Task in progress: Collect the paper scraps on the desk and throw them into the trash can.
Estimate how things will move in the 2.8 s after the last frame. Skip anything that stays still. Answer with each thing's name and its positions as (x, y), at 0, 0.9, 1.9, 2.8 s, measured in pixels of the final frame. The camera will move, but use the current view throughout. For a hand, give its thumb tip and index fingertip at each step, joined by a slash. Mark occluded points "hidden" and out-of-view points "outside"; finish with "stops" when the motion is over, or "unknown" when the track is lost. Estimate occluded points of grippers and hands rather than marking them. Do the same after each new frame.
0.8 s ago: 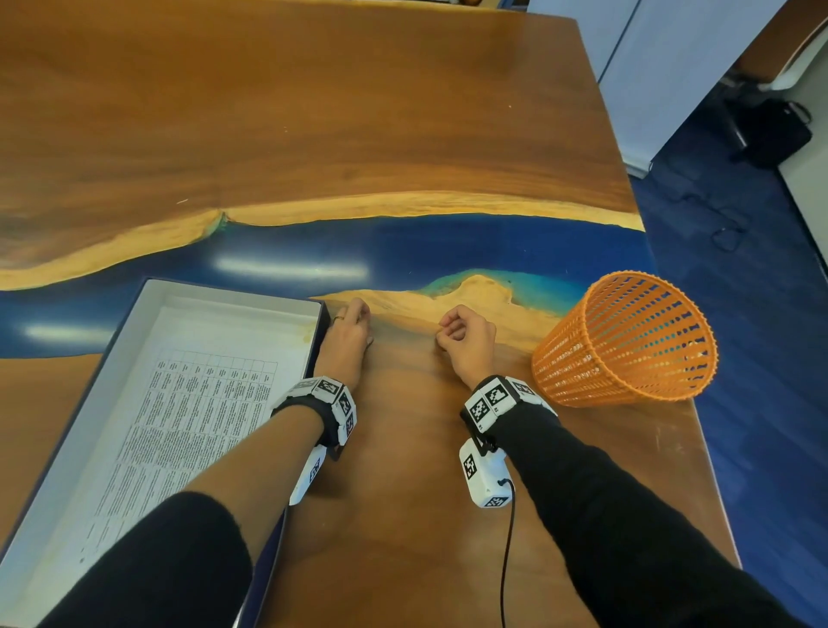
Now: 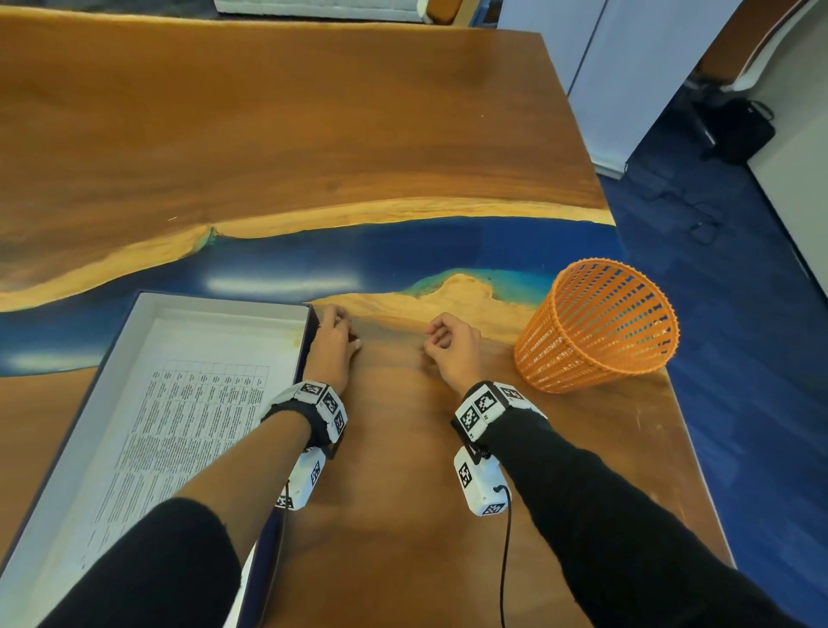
left hand: (355, 338)/(352, 337) (343, 337)/(347, 327) (591, 306)/(597, 298) (611, 326)/(614, 322)
right hand: (432, 343)/(427, 337) (432, 345)/(426, 336) (648, 320)/(645, 306) (608, 337)/(611, 326)

